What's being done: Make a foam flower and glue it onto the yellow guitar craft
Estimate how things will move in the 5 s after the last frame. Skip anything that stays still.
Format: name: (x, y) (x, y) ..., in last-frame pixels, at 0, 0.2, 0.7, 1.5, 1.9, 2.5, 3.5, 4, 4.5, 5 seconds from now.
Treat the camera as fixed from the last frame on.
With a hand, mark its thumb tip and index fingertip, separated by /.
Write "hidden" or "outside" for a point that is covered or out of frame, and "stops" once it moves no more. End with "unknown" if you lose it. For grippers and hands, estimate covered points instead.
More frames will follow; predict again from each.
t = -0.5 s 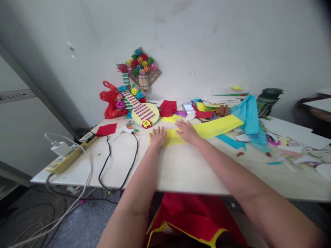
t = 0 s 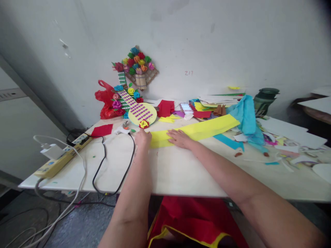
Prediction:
long yellow crepe paper strip: (194, 132) (195, 132) (195, 131) (196, 131) (192, 129) (187, 124) (190, 131) stops
left hand: (150, 132)/(145, 131) (151, 132)/(145, 130) (155, 133)/(153, 132) (155, 133)/(155, 130) (152, 130)/(151, 128) (148, 125)/(146, 123) (151, 135)/(146, 130) (180, 129)/(177, 124) (181, 131)/(182, 131) (181, 133)/(183, 132)
right hand: (169, 139)/(166, 134) (169, 140)/(166, 134) (168, 139)/(166, 132) (171, 132)/(170, 130) (177, 129)/(178, 123) (193, 125)/(187, 119) (196, 128)/(190, 123) (194, 128)/(191, 129) (196, 127)/(192, 129) (196, 130)/(194, 130)

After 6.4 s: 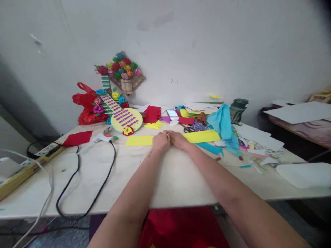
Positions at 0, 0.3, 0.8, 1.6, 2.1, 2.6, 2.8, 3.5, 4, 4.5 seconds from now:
left hand: (166, 138)/(167, 134) (164, 136)/(165, 132) (168, 139)/(167, 135) (166, 139)/(161, 135) (149, 140)/(142, 137) (169, 141)/(166, 137) (164, 140)/(160, 136) (135, 141)/(132, 138) (136, 142)/(132, 138) (138, 140)/(135, 136)

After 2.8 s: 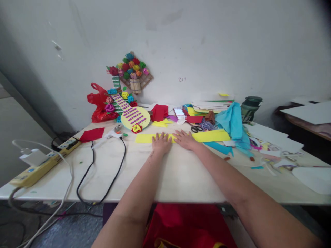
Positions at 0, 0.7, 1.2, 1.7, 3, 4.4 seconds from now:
red paper square: (92, 134) (92, 134) (92, 134) (92, 134) (91, 136) (162, 130)
left hand: (171, 138)/(167, 134) (143, 138)/(141, 135) (144, 139)/(140, 135) (146, 137)/(143, 133) (101, 139)/(102, 139) (147, 128)/(153, 133)

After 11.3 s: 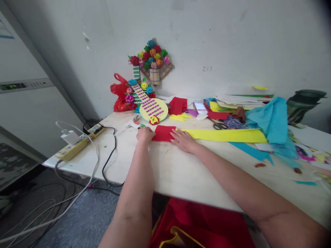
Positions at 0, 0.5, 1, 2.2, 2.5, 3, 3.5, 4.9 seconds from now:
left hand: (155, 134)/(153, 134) (155, 135)/(153, 134) (155, 135)/(153, 134) (176, 134)/(175, 129) (179, 137)/(174, 128) (172, 128)/(173, 124) (150, 120)/(157, 116) (150, 119)/(156, 118)
right hand: (171, 140)/(171, 133) (171, 140)/(170, 133) (171, 140)/(171, 133) (173, 140)/(173, 132) (180, 142)/(176, 135) (176, 139)/(172, 135) stops

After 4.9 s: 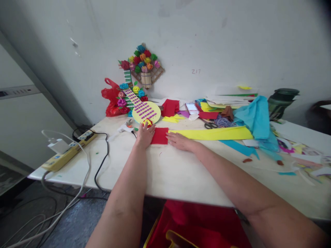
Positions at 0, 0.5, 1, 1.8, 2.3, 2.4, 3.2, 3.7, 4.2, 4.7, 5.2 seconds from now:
long yellow crepe paper strip: (198, 134) (198, 134) (198, 134) (198, 134) (198, 134) (198, 134) (198, 134) (197, 134) (198, 137) (197, 130) (195, 116)
left hand: (142, 123)/(149, 121) (136, 123)/(146, 121) (125, 126)/(135, 122) (135, 122)/(143, 122) unknown
right hand: (169, 142)/(165, 137) (169, 142)/(165, 137) (169, 142)/(166, 137) (169, 142)/(165, 137) (169, 142)/(165, 137) (169, 142)/(164, 137) (169, 142)/(166, 137) (179, 130)/(177, 128) (191, 132)/(192, 132) (194, 126)/(194, 126) (191, 114)/(191, 115)

